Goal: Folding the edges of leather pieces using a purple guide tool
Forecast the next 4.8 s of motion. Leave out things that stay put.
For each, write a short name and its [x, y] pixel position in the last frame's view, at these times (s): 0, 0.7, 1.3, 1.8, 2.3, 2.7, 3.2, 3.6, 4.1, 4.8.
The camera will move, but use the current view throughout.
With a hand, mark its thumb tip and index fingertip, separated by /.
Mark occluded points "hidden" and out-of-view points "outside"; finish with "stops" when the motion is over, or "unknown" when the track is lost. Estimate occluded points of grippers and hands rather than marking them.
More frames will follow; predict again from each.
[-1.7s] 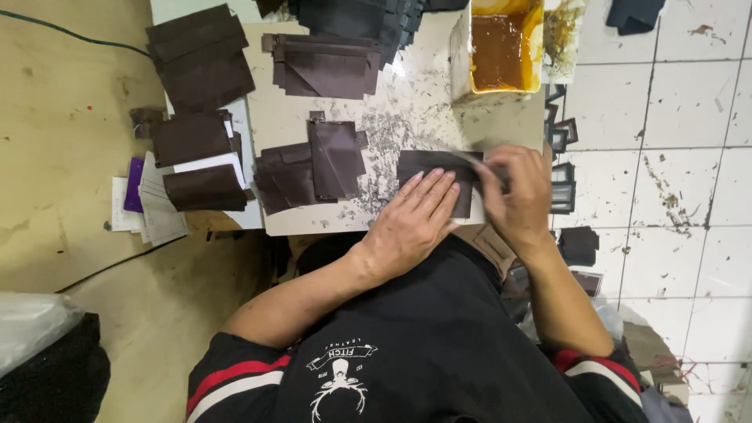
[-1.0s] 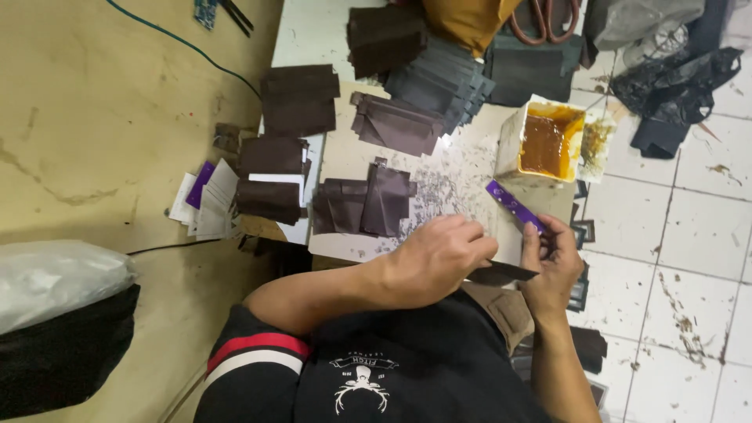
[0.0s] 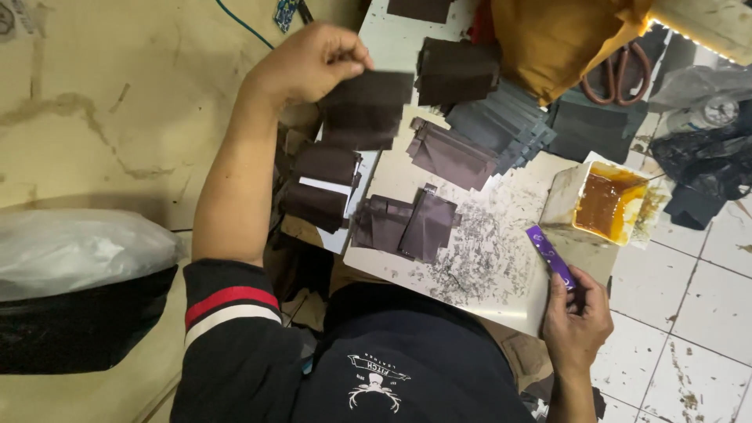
purple guide strip: [550, 257] [551, 258] [548, 257] [551, 259] [551, 261] [551, 261] [552, 258] [554, 260] [606, 299] [524, 266]
dark brown layered leather panel: [368, 100] [362, 114] [378, 116] stops
dark brown leather piece: [419, 7] [419, 7] [419, 7] [419, 7] outside outside outside [557, 166] [529, 285] [519, 285]
left hand: [363, 68]/[371, 72] [362, 87]/[365, 88] [403, 89]/[414, 86] outside outside outside outside [529, 165]/[535, 172] [515, 277]/[533, 265] [488, 282]/[493, 265]
right hand: [559, 278]/[571, 270] [558, 278]/[570, 269] [553, 278]/[566, 270] [556, 279]/[571, 271] [555, 278]/[572, 272] [553, 280]/[572, 271] [556, 277]/[572, 270] [557, 277]/[572, 270] [617, 315]/[632, 308] [545, 281]/[552, 269]

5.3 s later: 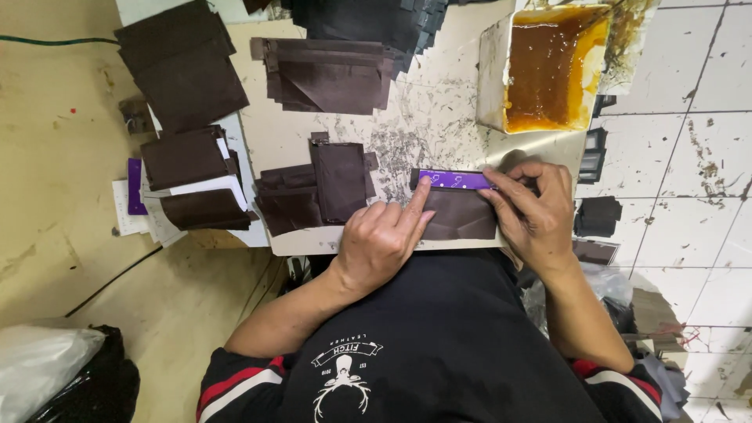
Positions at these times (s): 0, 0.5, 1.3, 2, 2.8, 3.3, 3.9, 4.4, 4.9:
dark brown leather piece: [340, 180] [340, 180] [340, 180] [340, 180] [340, 180] [340, 180] [340, 180] [344, 197] [355, 188]
left hand: [429, 212]/[429, 183] [431, 210]/[432, 181] [430, 214]/[430, 181] [432, 216]/[429, 182] [436, 213]/[432, 178] [435, 214]/[431, 179] [362, 210]/[357, 187] [340, 199]/[333, 198] [359, 201]/[354, 199]
right hand: [484, 187]/[485, 171] [501, 189]/[508, 177] [503, 184]/[505, 179] [501, 188]/[502, 182] [506, 183]/[507, 180] [507, 184]/[508, 181] [522, 193]/[527, 188] [503, 224]/[514, 220] [463, 264]/[476, 249]

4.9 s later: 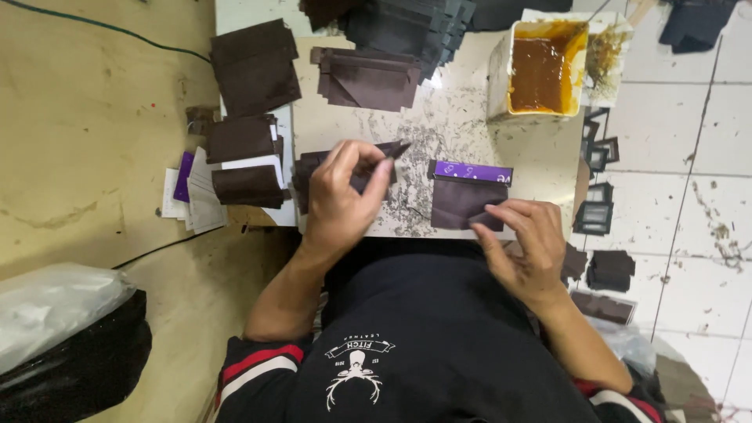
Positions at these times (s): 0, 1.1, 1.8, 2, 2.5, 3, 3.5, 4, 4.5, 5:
dark brown leather piece: [383, 156] [462, 215] [467, 202] [467, 201] stops
left hand: [386, 164]/[382, 163] [444, 202]/[442, 198] [427, 185]/[426, 193] [425, 183]/[423, 191] [427, 179]/[424, 189] [434, 176]/[430, 187] [436, 174]/[432, 187] [434, 179]/[426, 188] [448, 202]/[447, 171] [447, 204]/[443, 170]
right hand: [474, 225]/[486, 207] [512, 206]/[533, 193] [509, 197]/[532, 190] [509, 195]/[531, 189] [509, 192]/[529, 188] [511, 189]/[525, 186] [510, 187]/[521, 182] [510, 187]/[521, 180] [493, 207]/[508, 179] [489, 207]/[503, 180]

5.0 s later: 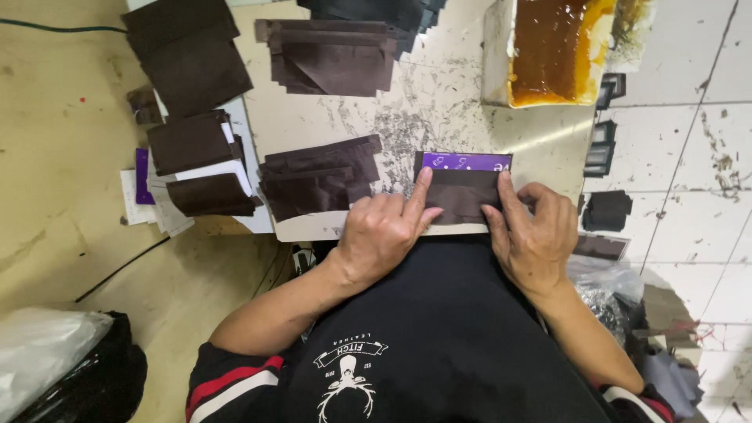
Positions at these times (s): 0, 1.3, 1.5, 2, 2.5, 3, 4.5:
purple guide strip: [466, 162] [466, 162] [466, 162] [461, 164] [494, 149] [507, 153] [501, 140]
dark brown leather piece: [463, 175] [463, 175] [463, 175] [463, 175] [463, 175] [462, 168] [180, 26]
dark brown leather piece: [462, 197] [458, 214] [458, 214] [458, 214] [458, 214] [464, 186] [192, 62]
left hand: [438, 209]/[431, 172] [421, 257]/[426, 228] [424, 253]/[429, 225] [460, 265]/[463, 230] [479, 258]/[478, 218] [472, 175]/[462, 156] outside
right hand: [486, 207]/[501, 175] [448, 254]/[477, 209] [439, 247]/[467, 206] [492, 194]/[506, 171] [502, 171]/[517, 175] [533, 173]/[540, 166] [531, 161]/[537, 148]

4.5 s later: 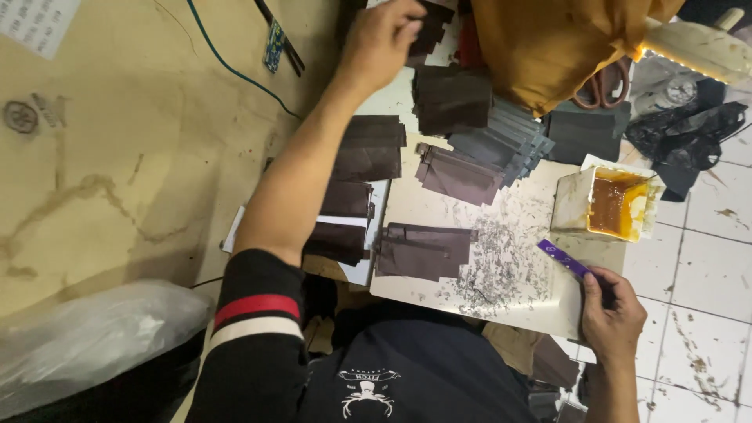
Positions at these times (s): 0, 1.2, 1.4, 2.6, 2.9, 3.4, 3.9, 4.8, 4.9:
purple guide strip: [565, 260] [567, 262] [567, 260] [574, 277] [561, 275] [532, 263] stops
dark brown leather piece: [428, 29] [410, 41] [414, 48] [535, 288] [536, 280] [526, 284] stops
left hand: [419, 23]/[426, 15] [406, 29]/[407, 27] [415, 33]/[410, 34] [539, 268]/[547, 259] [529, 266]/[533, 248] [510, 272]/[514, 255] stops
right hand: [590, 278]/[593, 270] [581, 281]/[590, 265] [583, 279]/[592, 263] [603, 290]/[610, 278] [588, 286]/[594, 274] [557, 274]/[559, 261] [554, 271]/[557, 258] [567, 269]/[570, 265] [568, 269]/[570, 265]

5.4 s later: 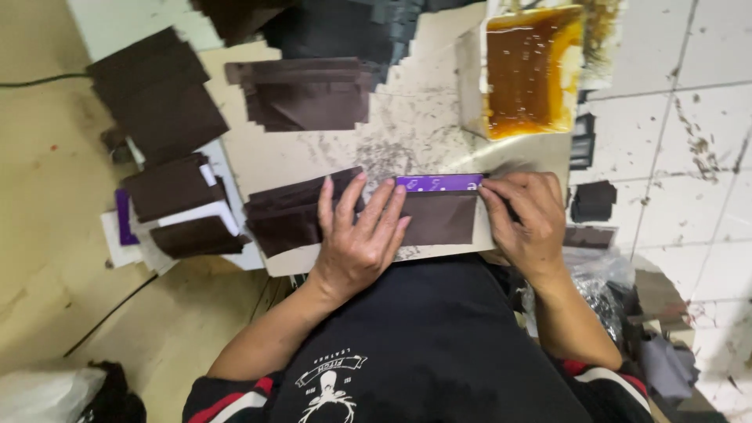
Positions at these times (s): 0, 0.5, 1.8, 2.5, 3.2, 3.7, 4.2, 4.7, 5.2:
dark brown leather piece: [190, 236] [190, 236] [190, 236] [190, 236] [196, 240] [196, 237] [218, 254] [435, 281] [441, 256]
left hand: [406, 217]/[404, 190] [406, 218]/[403, 193] [406, 222]/[403, 195] [277, 271]/[271, 260] [200, 274]/[204, 262] [204, 270]/[206, 260] [205, 292]/[202, 281] [412, 292]/[428, 282] [425, 254]/[439, 237]
right hand: [482, 185]/[482, 180] [483, 186]/[483, 182] [505, 182]/[504, 178] [509, 199]/[517, 194] [459, 233]/[460, 228] [454, 235]/[456, 231] [458, 243]/[461, 242] [461, 276]/[475, 271] [481, 243]/[502, 240]

